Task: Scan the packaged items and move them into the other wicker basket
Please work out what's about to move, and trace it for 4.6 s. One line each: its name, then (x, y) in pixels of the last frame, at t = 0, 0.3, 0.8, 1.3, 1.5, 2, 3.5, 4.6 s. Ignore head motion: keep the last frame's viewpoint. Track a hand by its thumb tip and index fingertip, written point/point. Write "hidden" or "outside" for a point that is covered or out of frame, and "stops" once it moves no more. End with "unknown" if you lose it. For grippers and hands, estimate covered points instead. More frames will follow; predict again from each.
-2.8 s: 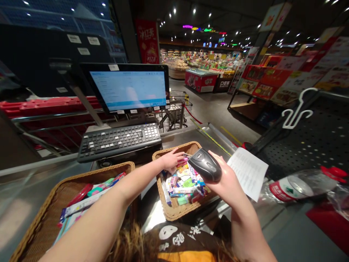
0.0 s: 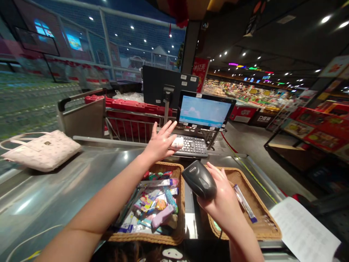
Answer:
black handheld barcode scanner: (200, 180) (193, 183) (179, 189) (164, 192) (159, 194) (194, 197) (276, 197) (273, 191)
egg-topped toy candy with blue body: (177, 143) (167, 147) (148, 168) (130, 193) (124, 198) (125, 195) stops
left hand: (174, 150)/(177, 140) (165, 154)/(166, 145) (148, 175)/(146, 167) (129, 199)/(129, 187) (129, 202)/(128, 188) (162, 183)/(162, 173) unknown
right hand: (203, 193)/(194, 177) (194, 196)/(187, 182) (181, 202)/(175, 186) (165, 205)/(159, 190) (160, 207)/(155, 192) (194, 209)/(191, 190) (271, 206)/(271, 187) (269, 200)/(271, 179)

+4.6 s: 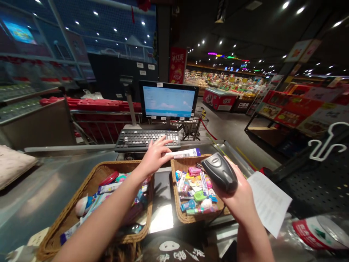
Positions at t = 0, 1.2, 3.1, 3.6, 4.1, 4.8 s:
black handheld barcode scanner: (219, 172) (159, 171) (217, 177) (221, 173) (225, 174) (214, 169)
white and blue candy stick pack: (184, 154) (138, 145) (117, 186) stops
small green candy box: (200, 196) (200, 196) (200, 196) hidden hidden (190, 159)
left hand: (173, 155)/(172, 158) (123, 149)/(122, 152) (192, 180)/(196, 175) unknown
right hand: (216, 181)/(218, 161) (161, 184)/(154, 170) (214, 186)/(216, 169) (218, 183)/(220, 169) (222, 181)/(224, 167) (211, 177)/(213, 163)

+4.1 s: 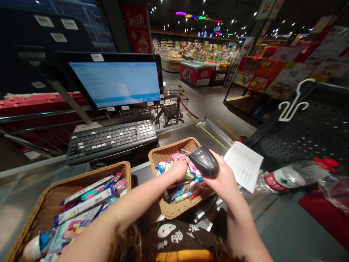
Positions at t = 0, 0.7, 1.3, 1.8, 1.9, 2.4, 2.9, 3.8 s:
black handheld barcode scanner: (204, 162) (191, 161) (167, 164) (136, 177) (135, 178) (130, 189) (121, 197) (133, 197)
small green candy box: hidden (164, 155) (128, 143) (85, 139) (82, 141) (78, 149) (91, 178) (114, 222)
right hand: (201, 171)/(202, 154) (189, 171)/(190, 154) (168, 175)/(165, 156) (140, 190)/(128, 174) (140, 192)/(127, 174) (134, 204)/(122, 186) (126, 213)/(115, 197) (138, 212)/(128, 194)

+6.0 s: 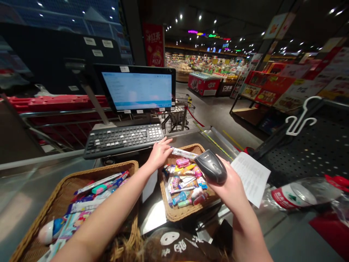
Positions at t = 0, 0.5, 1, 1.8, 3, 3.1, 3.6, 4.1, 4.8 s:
black handheld barcode scanner: (211, 167) (189, 166) (146, 170) (110, 175) (154, 171) (163, 169) (207, 163) (213, 159) (218, 158)
white and blue candy stick pack: (184, 154) (167, 141) (130, 136) (105, 143) hidden hidden (102, 198) stops
left hand: (173, 149)/(172, 155) (146, 142)/(149, 148) (97, 140)/(106, 148) (67, 148)/(77, 157) (111, 179)/(112, 175) (126, 177)/(127, 173) (186, 191)/(188, 189) (195, 203)/(198, 195) (197, 178)/(194, 174)
right hand: (208, 176)/(209, 157) (187, 177)/(186, 158) (147, 183)/(139, 164) (113, 190)/(103, 175) (154, 185)/(153, 169) (162, 182)/(162, 167) (202, 174)/(203, 162) (209, 168)/(210, 156) (213, 166)/(215, 156)

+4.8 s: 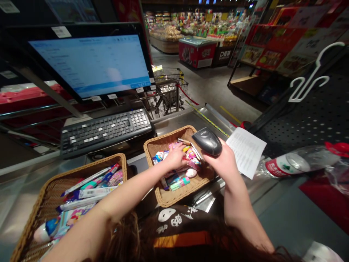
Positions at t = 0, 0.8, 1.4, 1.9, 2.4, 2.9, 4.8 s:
black handheld barcode scanner: (207, 142) (187, 133) (127, 149) (111, 162) (108, 172) (101, 182) (206, 152)
pink candy tube with red tip: (189, 154) (156, 143) (101, 133) (87, 138) (90, 149) (92, 169) (104, 169)
left hand: (189, 162)/(186, 158) (138, 146)/(139, 147) (59, 144)/(71, 142) (35, 153)/(52, 151) (40, 164)/(55, 163) (59, 181)/(66, 185) unknown
right hand: (202, 151)/(204, 140) (181, 146)/(188, 125) (129, 163)/(123, 142) (115, 178)/(108, 162) (112, 188)/(104, 173) (107, 196)/(95, 178) (201, 162)/(204, 146)

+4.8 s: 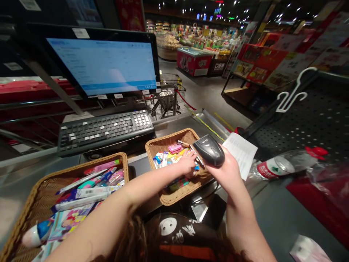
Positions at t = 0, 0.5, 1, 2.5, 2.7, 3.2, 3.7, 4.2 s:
black handheld barcode scanner: (209, 151) (210, 148) (208, 149) (128, 168) (124, 171) (119, 177) (115, 183) (137, 179)
egg-topped toy candy with pink-white wrapper: hidden hidden (192, 165) (91, 136) (82, 139) (82, 152) (106, 173) hidden
right hand: (204, 160)/(207, 146) (206, 158)/(208, 144) (202, 159)/(205, 145) (134, 181)/(123, 166) (131, 186)/(119, 169) (126, 190)/(114, 174) (123, 195)/(111, 182) (143, 191)/(134, 172)

